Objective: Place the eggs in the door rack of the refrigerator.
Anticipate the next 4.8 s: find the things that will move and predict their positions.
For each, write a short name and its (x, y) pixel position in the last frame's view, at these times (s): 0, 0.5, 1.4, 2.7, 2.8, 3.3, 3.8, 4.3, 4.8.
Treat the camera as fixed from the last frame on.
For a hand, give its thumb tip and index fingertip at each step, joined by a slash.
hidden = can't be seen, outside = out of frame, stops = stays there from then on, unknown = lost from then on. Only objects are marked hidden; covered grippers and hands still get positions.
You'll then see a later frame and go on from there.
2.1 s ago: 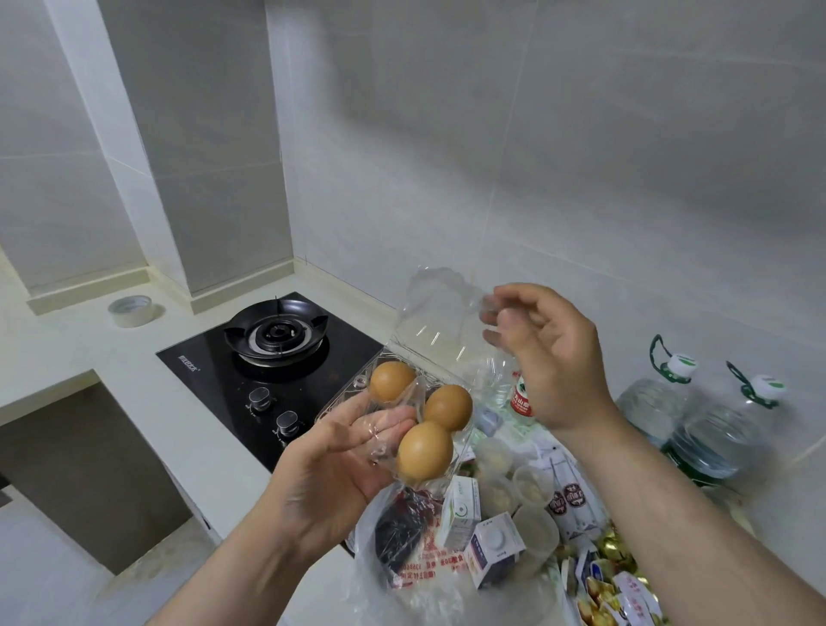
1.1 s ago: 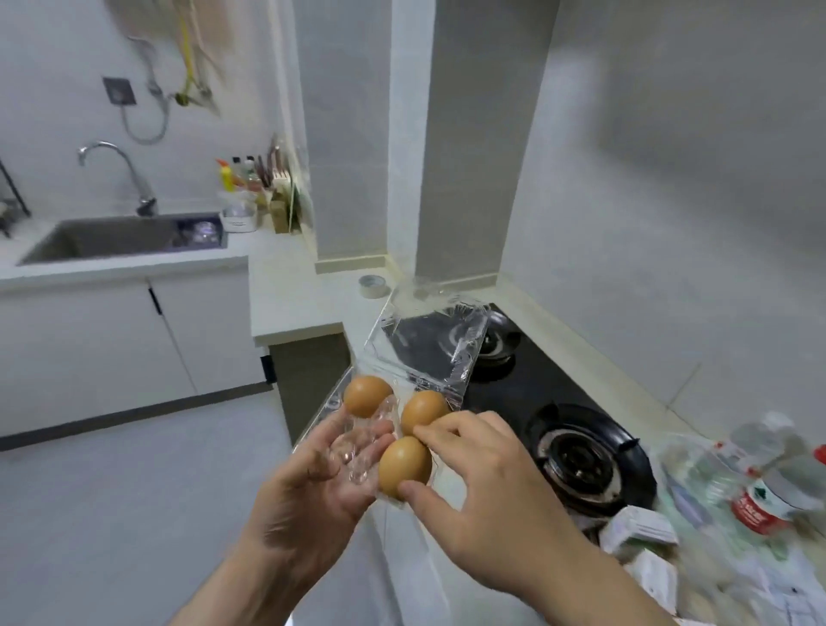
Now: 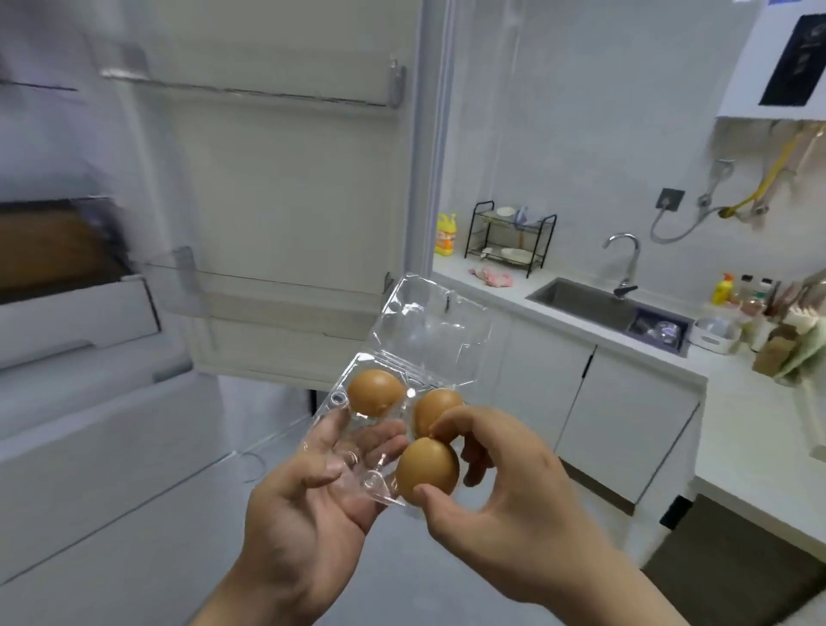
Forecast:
clear plastic egg carton: (407, 381) (242, 362) outside outside (2, 90) outside (16, 116) (27, 93) (19, 89)
brown egg: (427, 471) (317, 397) (57, 163) (166, 72) (165, 72) (129, 48) stops
brown egg: (438, 410) (292, 365) (5, 143) (17, 80) (20, 80) (30, 97) (43, 96) outside (183, 54)
brown egg: (376, 392) (199, 386) outside outside outside outside outside outside outside
left hand: (351, 499)/(390, 398) (226, 474)/(219, 380) outside outside outside/(3, 102) outside/(10, 106) (8, 139)/(16, 113) (16, 119)/(32, 101) (14, 128)/(19, 103)
right hand: (411, 503)/(427, 446) (327, 419)/(315, 374) (51, 154)/(28, 127) (152, 68)/(158, 63) (153, 69)/(157, 63) (44, 105)/(75, 116) (67, 117)/(86, 120) outside (189, 71)/(190, 52)

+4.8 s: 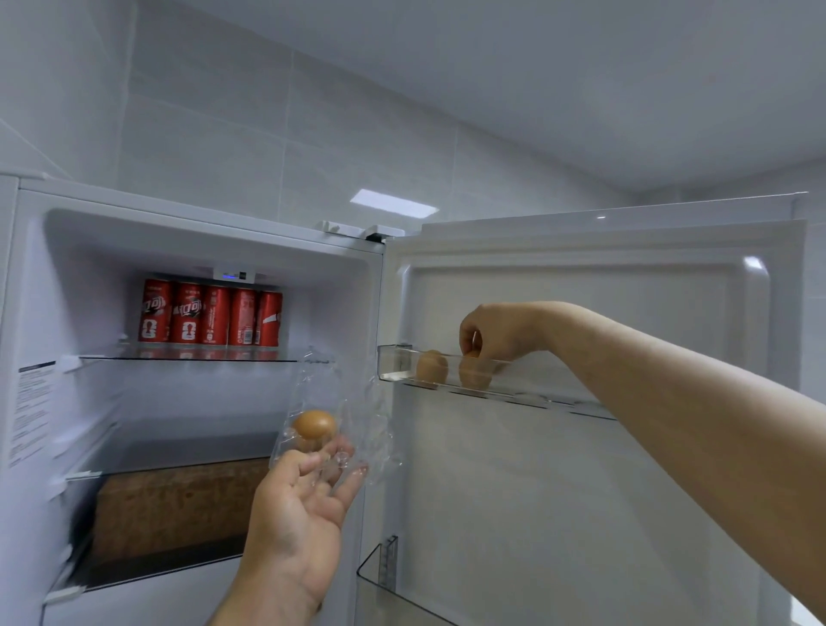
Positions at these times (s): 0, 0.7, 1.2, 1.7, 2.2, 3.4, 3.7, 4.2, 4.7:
clear plastic egg carton: (338, 419) (341, 429) (345, 458) (338, 441) (330, 407) (331, 412) (333, 418) (292, 451) (283, 489)
brown egg: (315, 426) (315, 431) (306, 433) (313, 426) (373, 345) (448, 374) stops
left hand: (323, 459)/(334, 433) (320, 433)/(339, 441) (333, 453)/(328, 418) (343, 458)/(333, 425) (337, 470)/(327, 428) (328, 481)/(298, 431) (332, 478)/(317, 444) (269, 524)/(253, 475) (207, 611)/(254, 525)
right hand: (467, 377)/(468, 359) (345, 388)/(344, 384) (311, 433)/(321, 434) (316, 441)/(303, 407) (374, 344)/(360, 331) (455, 384)/(437, 365) (456, 372)/(441, 353) (378, 445)/(365, 458) (372, 410)/(333, 430)

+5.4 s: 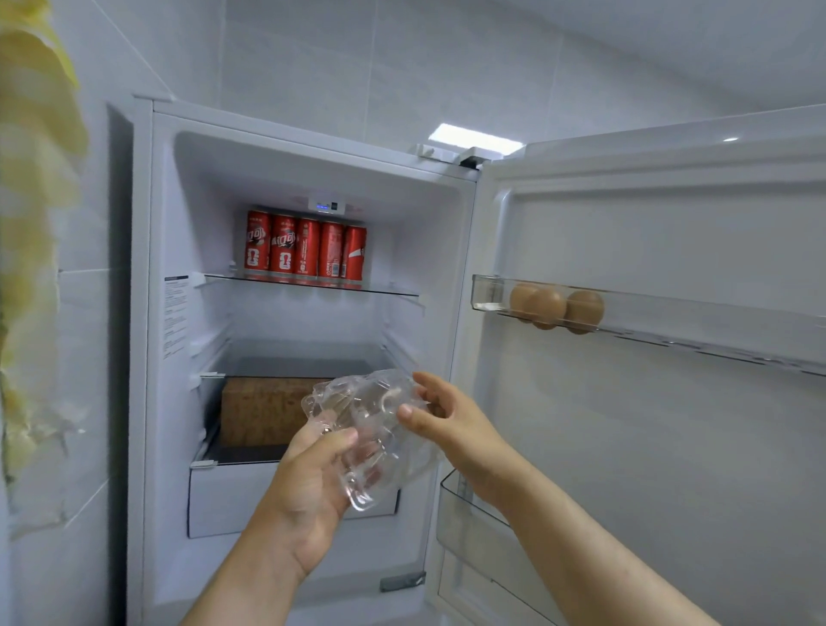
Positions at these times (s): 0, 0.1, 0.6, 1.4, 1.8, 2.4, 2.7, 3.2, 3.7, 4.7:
clear plastic egg carton: (368, 430) (378, 439) (392, 427) (467, 521) outside hidden hidden hidden hidden hidden
left hand: (359, 433)/(368, 399) (358, 439)/(371, 404) (350, 416)/(356, 423) (420, 504)/(433, 520) outside unknown
right hand: (396, 404)/(406, 374) (409, 392)/(392, 398) (422, 414)/(418, 393) (490, 519)/(496, 483) outside unknown

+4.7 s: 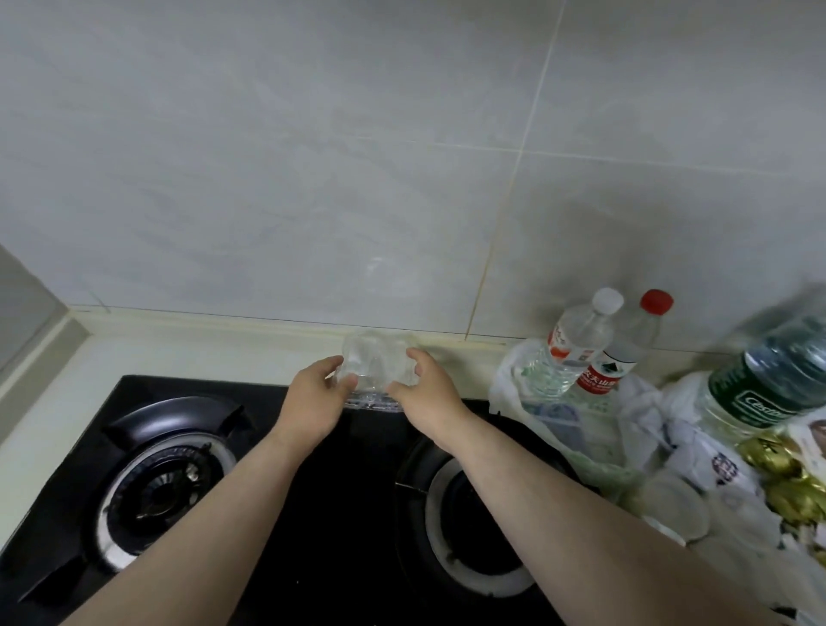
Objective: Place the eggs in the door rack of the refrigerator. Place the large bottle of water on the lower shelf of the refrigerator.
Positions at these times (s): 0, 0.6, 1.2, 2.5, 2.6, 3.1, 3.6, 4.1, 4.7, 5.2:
large green-label water bottle: (761, 383) (761, 383) (761, 383) (761, 383) (761, 383) (761, 383) (761, 383) (761, 383) (766, 373) (784, 368)
left hand: (353, 377)/(340, 361) (358, 373)/(334, 353) (439, 442)/(431, 388) outside outside outside outside outside outside outside
right hand: (389, 382)/(409, 346) (391, 374)/(411, 346) (581, 449)/(586, 398) unknown

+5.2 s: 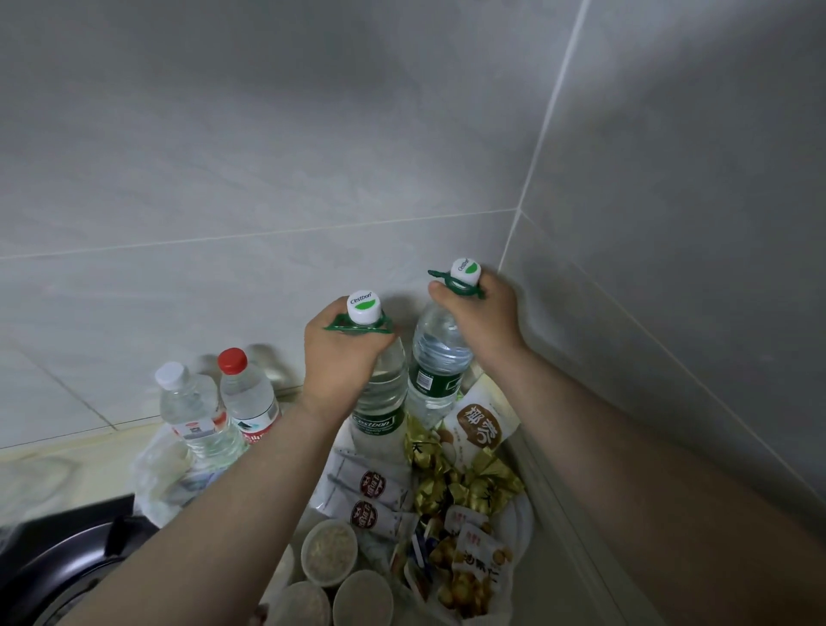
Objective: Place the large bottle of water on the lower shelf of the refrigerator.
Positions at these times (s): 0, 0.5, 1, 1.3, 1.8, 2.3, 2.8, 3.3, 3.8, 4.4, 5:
large green-label water bottle: (377, 387) (365, 416) outside outside hidden hidden hidden hidden hidden hidden hidden
large green-label water bottle: (440, 355) (515, 392) outside hidden hidden hidden hidden hidden hidden hidden hidden
left hand: (395, 332)/(381, 317) (394, 329)/(371, 315) outside unknown
right hand: (433, 286)/(443, 285) (511, 296)/(524, 297) outside unknown

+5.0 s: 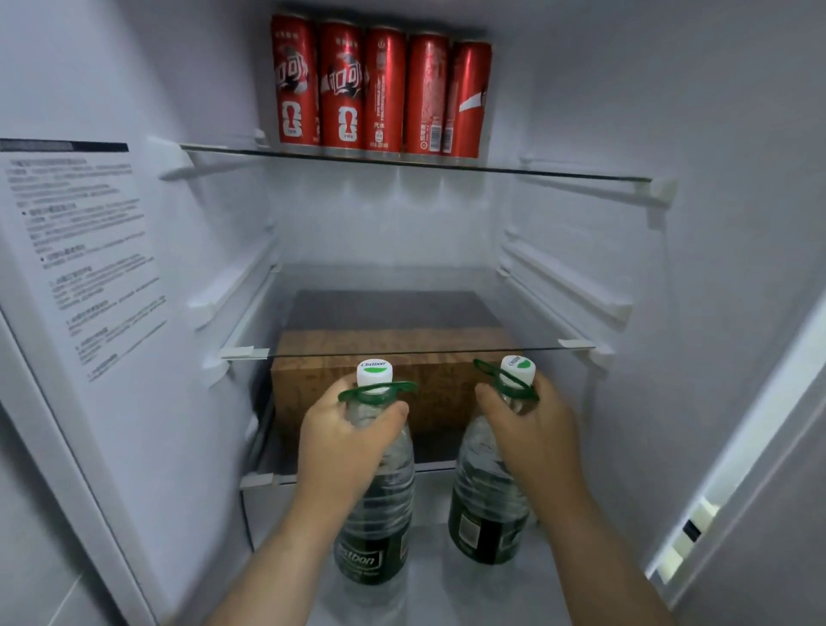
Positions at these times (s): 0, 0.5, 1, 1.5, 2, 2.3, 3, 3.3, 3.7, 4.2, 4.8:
large green-label water bottle: (376, 490) (376, 468) (387, 504) outside outside outside (396, 406) (353, 357) (289, 342) (271, 318) (282, 275)
large green-label water bottle: (490, 478) (506, 485) (506, 485) (506, 485) (506, 485) (506, 485) (506, 485) (506, 485) (506, 485) (506, 485) hidden
left hand: (403, 402)/(392, 385) (418, 477)/(376, 407) (439, 532)/(374, 433) (376, 582)/(445, 592) outside/(455, 620) (390, 592)/(412, 522) (354, 310)/(385, 334) (299, 312)/(338, 334) (276, 383)/(259, 336) (305, 406)/(239, 328) (335, 407)/(308, 339)
right hand: (479, 386)/(491, 380) (455, 432)/(433, 434) (364, 441)/(396, 443) outside unknown

